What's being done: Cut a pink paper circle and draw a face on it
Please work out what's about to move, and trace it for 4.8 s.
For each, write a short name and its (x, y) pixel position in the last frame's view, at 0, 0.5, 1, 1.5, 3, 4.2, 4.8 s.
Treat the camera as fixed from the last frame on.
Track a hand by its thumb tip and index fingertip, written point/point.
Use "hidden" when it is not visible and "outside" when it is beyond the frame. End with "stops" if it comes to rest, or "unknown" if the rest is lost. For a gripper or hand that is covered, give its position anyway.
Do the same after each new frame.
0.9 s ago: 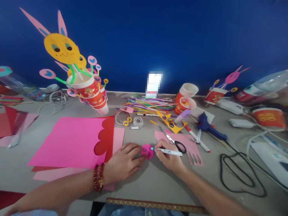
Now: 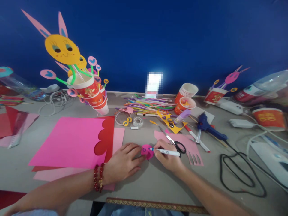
white acrylic marker with blue tip: (166, 152) (166, 152) (167, 152) (168, 151) (169, 151) (162, 148) (160, 147)

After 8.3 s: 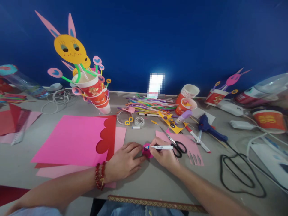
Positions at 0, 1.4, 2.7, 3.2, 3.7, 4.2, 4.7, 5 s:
white acrylic marker with blue tip: (160, 147) (161, 147) (161, 148) (160, 148) (161, 148) (167, 144) (170, 150) (168, 150)
left hand: (141, 168)/(147, 158) (142, 167)/(147, 158) (141, 168)/(147, 158) (141, 168)/(147, 158) (141, 168)/(147, 158) (141, 168)/(148, 157) (144, 173)/(150, 156) (144, 173)/(149, 157)
right hand: (152, 146)/(153, 150) (153, 147)/(154, 151) (152, 147)/(154, 151) (153, 147)/(153, 152) (153, 148)/(154, 152) (157, 142)/(158, 146) (158, 148)/(160, 152) (158, 148)/(159, 152)

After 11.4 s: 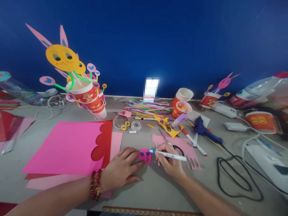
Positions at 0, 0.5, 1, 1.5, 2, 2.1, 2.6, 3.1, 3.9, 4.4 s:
white acrylic marker with blue tip: (169, 155) (171, 157) (174, 155) (173, 155) (179, 156) (177, 156) (176, 156) (162, 134) (154, 132) (154, 132)
small translucent marker cap: (132, 132) (132, 132) (132, 132) (140, 137) (150, 144) (150, 145) hidden hidden hidden hidden
thin black pen: (144, 119) (144, 119) (144, 119) (144, 119) (144, 119) (144, 119) hidden hidden hidden (179, 142)
left hand: (141, 181)/(145, 163) (140, 179)/(147, 162) (135, 167)/(139, 166) (132, 134)/(135, 134) (146, 145)/(151, 145) (148, 147)/(153, 147) (158, 154)/(156, 155) (148, 134)/(152, 133) (146, 138)/(151, 135) (160, 149)/(159, 147)
right hand: (157, 151)/(158, 155) (159, 152)/(160, 153) (164, 150)/(162, 150) (170, 152)/(165, 153) (175, 153)/(170, 155) (174, 153)/(168, 156) (172, 151)/(168, 157) (191, 135)/(188, 136) (194, 140)/(194, 142) (179, 148)/(180, 151)

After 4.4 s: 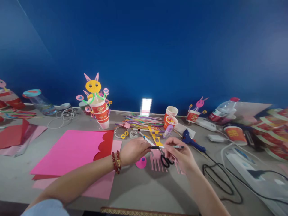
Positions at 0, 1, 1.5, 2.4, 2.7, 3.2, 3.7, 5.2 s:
thin black pen: (167, 148) (157, 158) (155, 156) (155, 159) stops
clear pen cap with black clip: (151, 148) (134, 145) stops
left hand: (151, 149)/(151, 149) (133, 149)/(132, 146) (133, 175)/(138, 166) stops
right hand: (163, 144)/(165, 149) (143, 156)/(142, 155) (145, 154)/(145, 156) stops

